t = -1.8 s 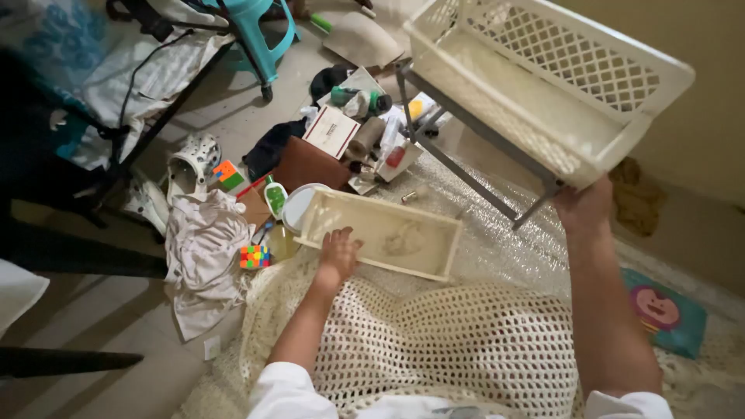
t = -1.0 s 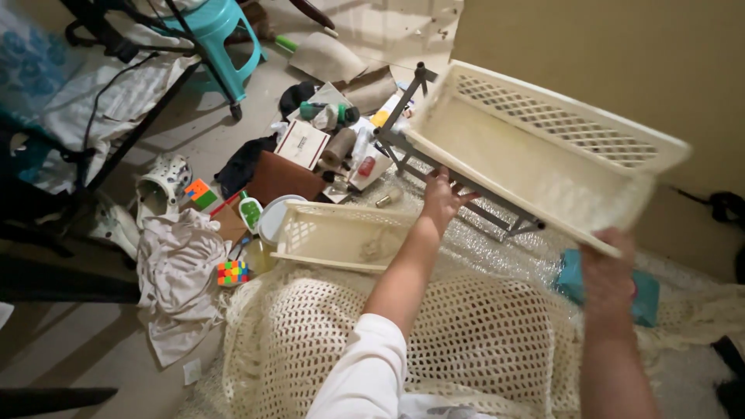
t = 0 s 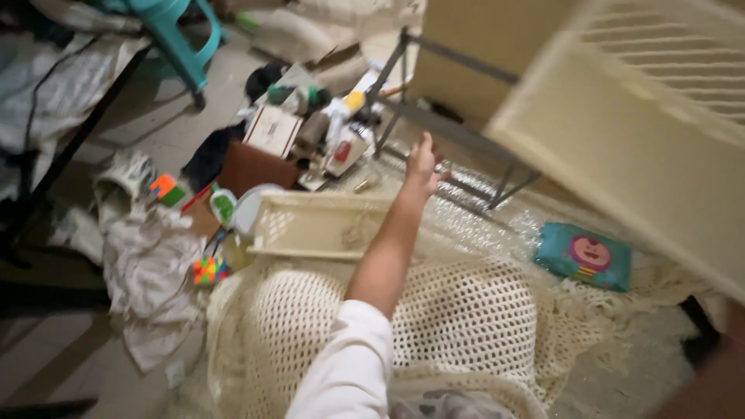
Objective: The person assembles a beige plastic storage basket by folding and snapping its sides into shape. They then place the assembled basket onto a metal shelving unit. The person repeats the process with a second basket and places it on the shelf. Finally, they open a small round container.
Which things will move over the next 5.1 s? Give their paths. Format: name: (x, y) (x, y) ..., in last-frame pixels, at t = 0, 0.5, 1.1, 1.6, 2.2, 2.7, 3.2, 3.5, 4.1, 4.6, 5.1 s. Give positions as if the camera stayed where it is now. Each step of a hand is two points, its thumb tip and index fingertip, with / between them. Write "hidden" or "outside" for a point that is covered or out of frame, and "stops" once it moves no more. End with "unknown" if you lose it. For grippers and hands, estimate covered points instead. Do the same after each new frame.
large beige lattice plastic basket: (640, 134) (306, 175) (282, 195) (298, 206) (313, 219) (351, 217) (355, 216) (366, 231) (315, 212) (300, 211) (330, 225)
crumpled white wet wipe: (355, 236) hidden hidden (353, 229) (318, 237) (283, 245) (255, 221) (237, 176) (282, 266) (309, 304) (273, 224)
left hand: (427, 132)/(431, 136) (284, 224)/(295, 219) (275, 260)/(257, 239) (289, 262)/(267, 236) (295, 286)/(273, 240) (298, 281)/(302, 246) (285, 272)/(307, 239) (305, 271)/(307, 237) (268, 260)/(269, 231) (263, 269)/(254, 238) (295, 278)/(273, 239)
right hand: (739, 260)/outside (411, 220)/(415, 195) (377, 214)/(380, 207) (390, 223)/(381, 212) (306, 269)/(295, 258) (289, 263)/(281, 246) (275, 242)/(261, 232) (255, 200)/(243, 187) (292, 285)/(278, 269) (317, 300)/(303, 295) (279, 233)/(272, 228)

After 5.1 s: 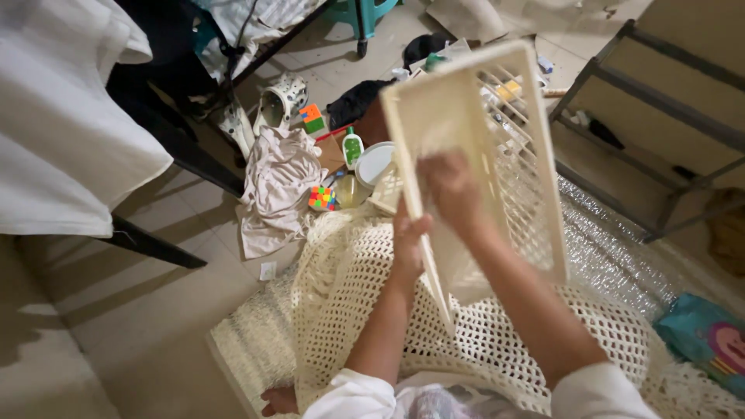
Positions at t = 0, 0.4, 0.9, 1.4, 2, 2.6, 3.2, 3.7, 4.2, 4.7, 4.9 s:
large beige lattice plastic basket: (475, 180) (454, 168) (463, 162) (459, 149) (456, 132) (465, 153) (512, 180) (508, 180) (499, 181) (504, 179) (512, 179)
crumpled white wet wipe: (426, 163) (438, 160) (451, 157) (464, 154) (461, 203) (437, 203) hidden hidden hidden hidden hidden
left hand: (430, 217)/(413, 179) (418, 205)/(399, 167) (444, 202)/(410, 156) (440, 209)/(412, 159) (448, 213)/(412, 157) (424, 201)/(410, 169) (464, 198)/(442, 143) (449, 175)/(451, 134) (447, 177)/(446, 137) (453, 177)/(449, 136) (457, 180)/(454, 134)
right hand: (427, 172)/(424, 166) (460, 179)/(444, 174) (466, 174)/(464, 166) (458, 167)/(461, 153) (472, 196)/(468, 197) (463, 177)/(455, 176) (567, 138)/(578, 126) (529, 178)/(521, 171) (521, 174)/(513, 170) (521, 171)/(515, 164) (508, 191)/(508, 164)

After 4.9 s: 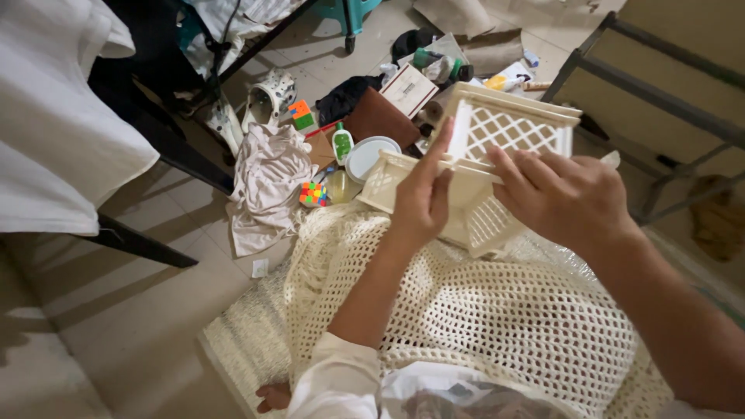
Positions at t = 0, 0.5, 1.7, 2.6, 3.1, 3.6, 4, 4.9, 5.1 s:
large beige lattice plastic basket: (501, 169) (499, 161) (510, 168) (500, 186) (503, 226) (501, 253) (505, 220) (512, 199) (516, 193)
left hand: (447, 170)/(444, 125) (437, 169)/(435, 130) (436, 208)/(442, 160) (424, 204)/(427, 164) (482, 304)/(455, 227) (483, 321)/(461, 261) (482, 280)/(461, 205) (497, 257)/(472, 185) (484, 242)/(477, 185)
right hand: (497, 180)/(496, 154) (465, 176)/(464, 146) (475, 202)/(468, 168) (467, 287)/(462, 214) (486, 238)/(510, 165) (492, 253)/(522, 203) (488, 306)/(521, 167) (507, 271)/(525, 147) (513, 266)/(530, 142)

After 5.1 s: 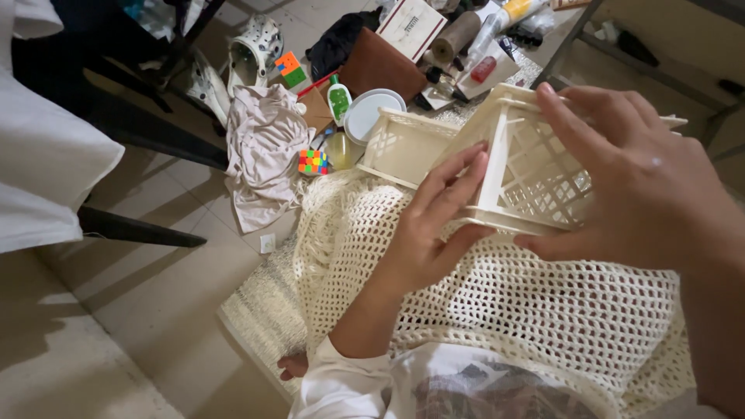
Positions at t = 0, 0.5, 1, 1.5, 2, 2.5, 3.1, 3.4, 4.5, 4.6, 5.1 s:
large beige lattice plastic basket: (533, 165) (530, 165) (579, 156) (493, 134) (379, 120) (440, 136) (467, 169) (481, 158) (419, 159) (418, 160) (408, 156)
left hand: (494, 229)/(482, 163) (470, 218)/(478, 170) (422, 188)/(372, 129) (364, 177)/(359, 154) (344, 181)/(287, 154) (420, 188)/(388, 149) (448, 209)/(366, 105) (461, 186)/(423, 131) (486, 213)/(462, 167) (487, 212)/(463, 167) (528, 204)/(455, 124)
right hand: (530, 249)/(553, 94) (531, 250)/(558, 94) (659, 145)/(704, 10) (664, 81)/(614, 77) (486, 164)/(535, 93) (437, 208)/(533, 163) (526, 227)/(595, 58) (583, 157)/(593, 59) (538, 88)/(520, 125) (540, 90)/(522, 126) (549, 122)/(538, 90)

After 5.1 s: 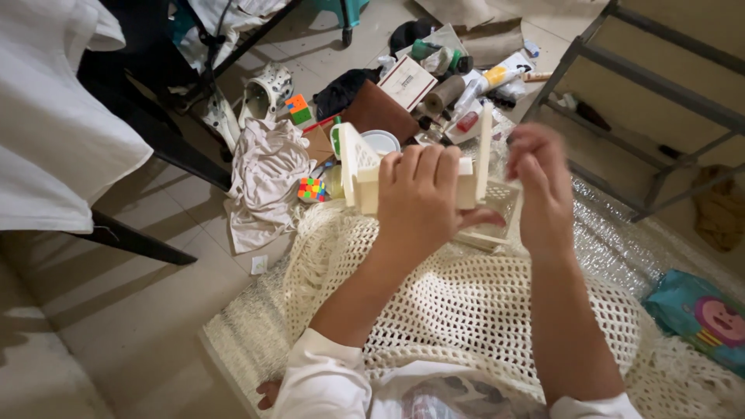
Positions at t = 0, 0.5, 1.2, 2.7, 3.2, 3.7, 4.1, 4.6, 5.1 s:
large beige lattice plastic basket: (413, 175) (469, 180) (475, 219) (466, 180) (501, 177) (487, 143) (476, 148) (462, 155) (441, 165)
left hand: (507, 219)/(451, 152) (509, 234)/(530, 145) (440, 191)/(452, 156) (433, 201)/(450, 161) (439, 201)/(443, 174) (438, 247)/(444, 214) (475, 272)/(483, 244) (486, 265)/(493, 235) (454, 239)/(466, 211)
right hand: (523, 157)/(515, 135) (530, 157)/(521, 139) (485, 243)/(487, 149) (465, 213)/(491, 156) (465, 221)/(490, 170) (450, 250)/(488, 216) (489, 256)/(534, 225) (498, 253)/(546, 212) (481, 237)/(513, 184)

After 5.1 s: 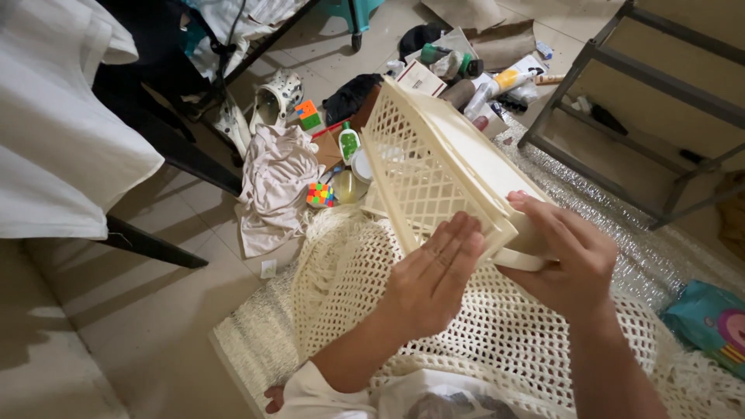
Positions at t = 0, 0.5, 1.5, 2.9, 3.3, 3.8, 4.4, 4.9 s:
large beige lattice plastic basket: (448, 180) (436, 191) (520, 239) (515, 188) (508, 191) (435, 175) (405, 188) (401, 188)
left hand: (461, 257)/(473, 230) (465, 250)/(460, 221) (458, 216)/(462, 189) (468, 223)/(461, 209) (456, 198)/(457, 205) (518, 283)/(535, 253) (561, 340)/(557, 345) (549, 351)/(548, 382)
right hand: (489, 254)/(522, 201) (483, 246)/(502, 188) (505, 250)/(520, 181) (476, 243)/(506, 210) (473, 231)/(494, 197) (513, 239)/(552, 206) (557, 246)/(548, 240) (569, 277)/(585, 255)

